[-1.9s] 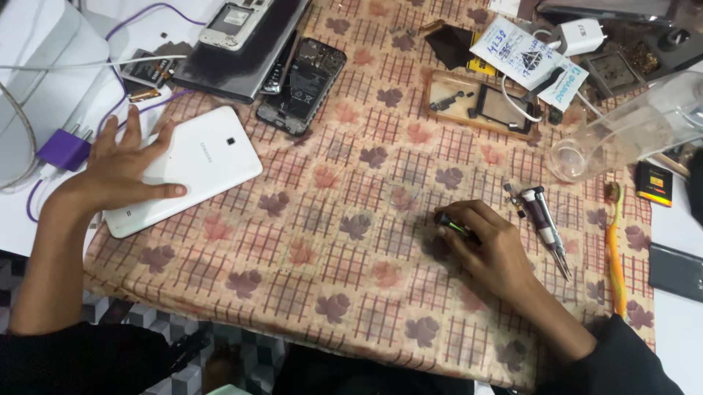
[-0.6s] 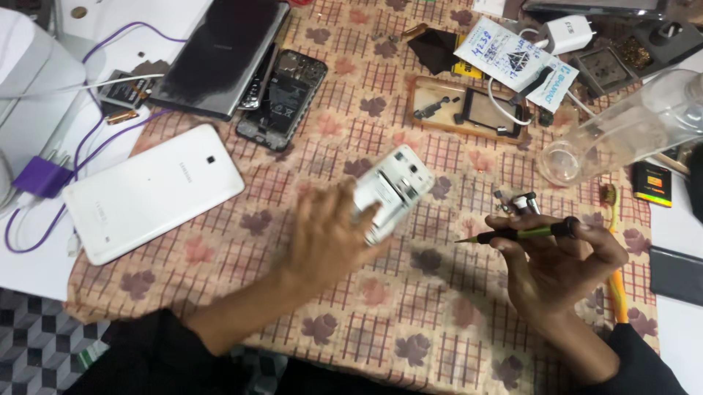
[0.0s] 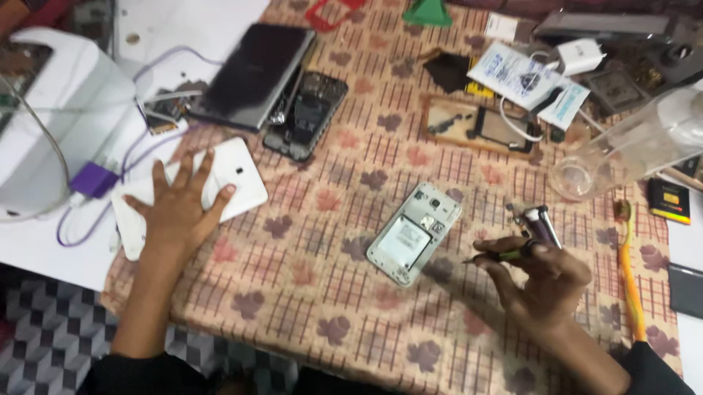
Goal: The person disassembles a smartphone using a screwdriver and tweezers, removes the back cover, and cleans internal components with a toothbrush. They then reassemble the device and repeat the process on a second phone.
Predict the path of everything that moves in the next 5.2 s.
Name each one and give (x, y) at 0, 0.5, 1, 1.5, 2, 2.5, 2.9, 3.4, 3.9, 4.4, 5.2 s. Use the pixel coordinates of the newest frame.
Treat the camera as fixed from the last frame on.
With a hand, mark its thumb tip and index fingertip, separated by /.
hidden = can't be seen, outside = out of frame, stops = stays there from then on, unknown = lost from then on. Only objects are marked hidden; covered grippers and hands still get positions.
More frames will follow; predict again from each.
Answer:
white smartphone with exposed back: (414, 234) (414, 234) (414, 234) (426, 231) (480, 250) (498, 262) stops
green and black screwdriver: (505, 253) (499, 249) (492, 248) hidden hidden hidden (473, 168) (491, 194) stops
white Samsung tablet back cover: (191, 195) (198, 191) (198, 210) (248, 216) (358, 285) (342, 254) (321, 250) (310, 248) (343, 251) (411, 261) (405, 261)
tablet body with battery and screen: hidden hidden hidden (207, 178) (303, 234) (303, 230) (303, 230) (303, 242) (336, 249) (412, 254) (409, 252)
left hand: (233, 189)/(207, 152) (215, 201)/(193, 150) (197, 219)/(150, 188) (251, 228)/(195, 193) (363, 301)/(314, 240) (341, 274)/(281, 232) (327, 305)/(257, 229) (334, 322)/(273, 236) (341, 332)/(299, 242) (352, 274)/(333, 249) (347, 266)/(330, 236)
right hand: (482, 264)/(532, 244) (483, 263)/(528, 237) (472, 255)/(505, 230) (422, 275)/(403, 247) (480, 256)/(457, 222) (449, 206)/(429, 178) (463, 196)/(458, 160) (335, 228)/(344, 168) (366, 216)/(379, 189) (483, 269)/(489, 242) (459, 275)/(466, 251)

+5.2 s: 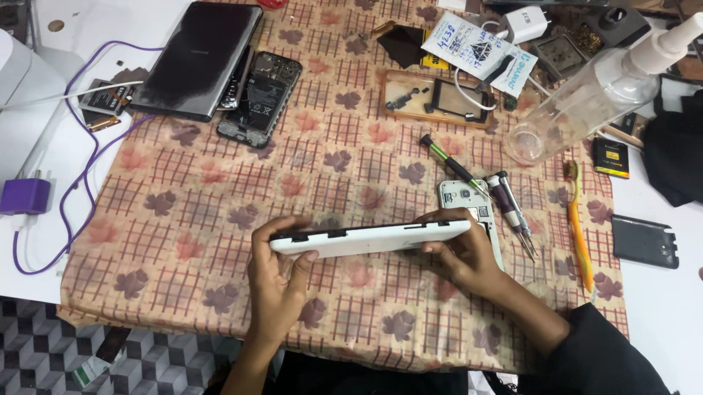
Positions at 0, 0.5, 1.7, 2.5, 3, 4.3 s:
white Samsung tablet back cover: (371, 238) (371, 231) (359, 226) (344, 240) (336, 238) (346, 226)
tablet body with battery and screen: (370, 228) (367, 221) (324, 242) (311, 240) (311, 242) (334, 228)
left hand: (315, 251)/(293, 222) (316, 239)/(295, 226) (249, 216)/(303, 190) (271, 226)/(299, 199) (287, 229)/(313, 215) (277, 204)/(283, 201)
right hand: (427, 246)/(432, 222) (423, 233)/(431, 209) (346, 266)/(305, 266) (367, 303)/(341, 195) (377, 286)/(320, 205) (416, 223)/(412, 207)

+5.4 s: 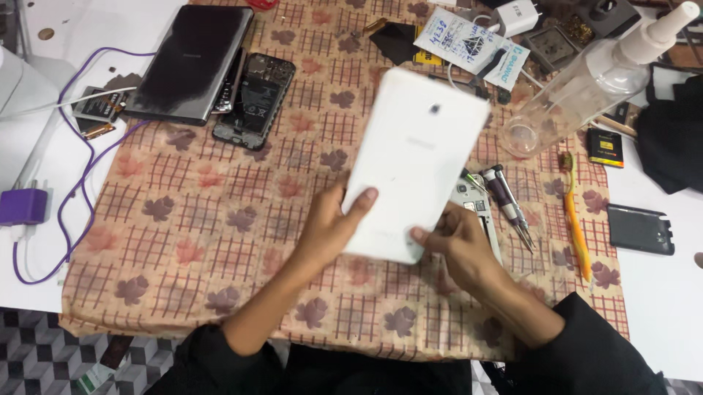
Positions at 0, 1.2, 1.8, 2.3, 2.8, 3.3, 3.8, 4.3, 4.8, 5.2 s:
white smartphone with exposed back: (475, 219) (475, 219) (475, 219) (475, 219) (475, 219) (475, 219) (475, 219) (475, 219) (473, 212) (462, 213)
green and black screwdriver: (470, 178) (470, 178) (470, 178) (470, 178) (470, 178) (470, 178) (459, 161) (455, 142) (524, 120) (528, 129)
white Samsung tablet back cover: (412, 165) (408, 182) (417, 200) (424, 224) (393, 165) (375, 232) (144, 209) (147, 198) (161, 192) (161, 192)
tablet body with battery and screen: (412, 165) (408, 182) (419, 200) (424, 224) (395, 187) (377, 238) (144, 211) (147, 200) (161, 192) (161, 192)
left hand: (377, 190)/(379, 180) (359, 186)/(375, 203) (372, 199)/(389, 223) (379, 213)/(395, 242) (394, 224)/(391, 198) (326, 241)/(321, 219) (122, 251)/(134, 210) (111, 232)/(149, 192) (459, 266)/(465, 172) (427, 262)/(438, 177)
right hand: (415, 236)/(413, 219) (477, 279)/(425, 262) (410, 259)/(398, 256) (447, 216)/(439, 206) (434, 210)/(434, 201) (424, 214)/(424, 180) (470, 176)/(474, 160) (458, 166)/(468, 133) (514, 153)/(581, 88) (506, 165)/(574, 94)

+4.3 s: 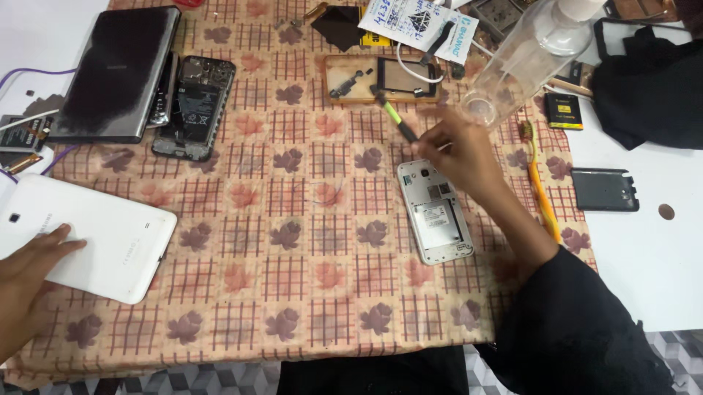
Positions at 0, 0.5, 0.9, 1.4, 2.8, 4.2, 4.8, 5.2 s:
white smartphone with exposed back: (435, 212) (434, 200) (424, 201) (399, 207) (365, 204) stops
green and black screwdriver: (404, 128) (472, 96) (475, 111) (465, 120) (416, 237) (413, 229) (410, 225) (410, 234)
left hand: (48, 278)/(84, 227) (429, 255)/(424, 156) (397, 255)/(398, 163) (390, 209)/(384, 162) (359, 207)/(361, 163) (369, 258)/(358, 162) stops
right hand: (416, 149)/(422, 112) (470, 129)/(530, 51) (464, 144)/(522, 59) (451, 152)/(504, 73) (410, 258)/(423, 235) (418, 245)/(431, 220) (424, 241)/(423, 224) (420, 261)/(430, 243)

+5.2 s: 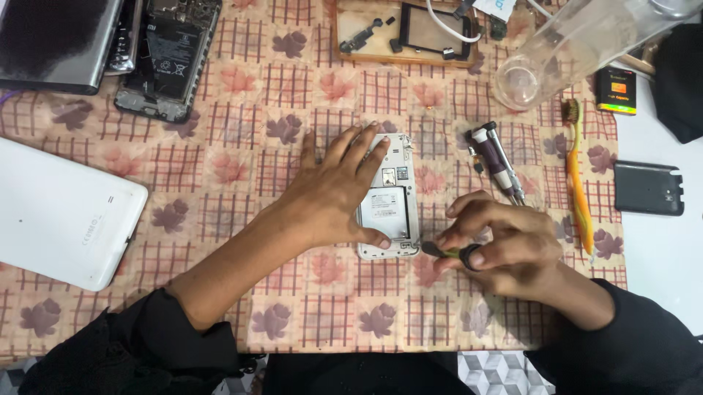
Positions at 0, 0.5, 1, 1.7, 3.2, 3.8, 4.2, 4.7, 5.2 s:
green and black screwdriver: (448, 251) (449, 240) (452, 243) (452, 244) (455, 241) (452, 248) (487, 236) (474, 169) (431, 135)
left hand: (383, 255)/(378, 142) (383, 256)/(379, 141) (382, 254)/(378, 141) (384, 254)/(378, 141) (383, 252)/(379, 141) (381, 254)/(379, 141) (394, 248)/(415, 217) (278, 154)/(291, 168) (268, 162)/(286, 165)
right hand: (449, 275)/(468, 262) (453, 266)/(476, 239) (466, 265)/(492, 238) (465, 265)/(492, 241) (456, 259)/(480, 235) (451, 268)/(474, 243) (476, 249)/(529, 230) (462, 176)/(528, 155) (424, 143)/(465, 113)

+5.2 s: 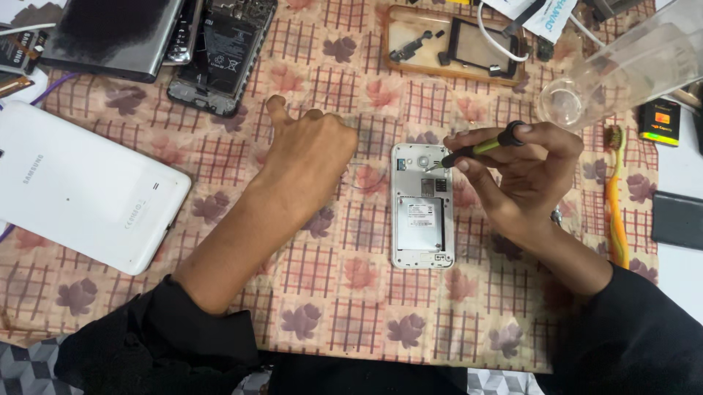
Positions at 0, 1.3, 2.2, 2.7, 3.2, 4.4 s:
green and black screwdriver: (477, 148) (457, 137) (459, 142) (463, 149) (454, 138) (464, 144)
left hand: (310, 161)/(326, 166) (402, 201)/(411, 150) stops
right hand: (466, 156)/(516, 129) (444, 146)/(487, 112) (465, 152)/(488, 120) (459, 152)/(501, 130) (444, 151)/(476, 112) (454, 155)/(493, 124)

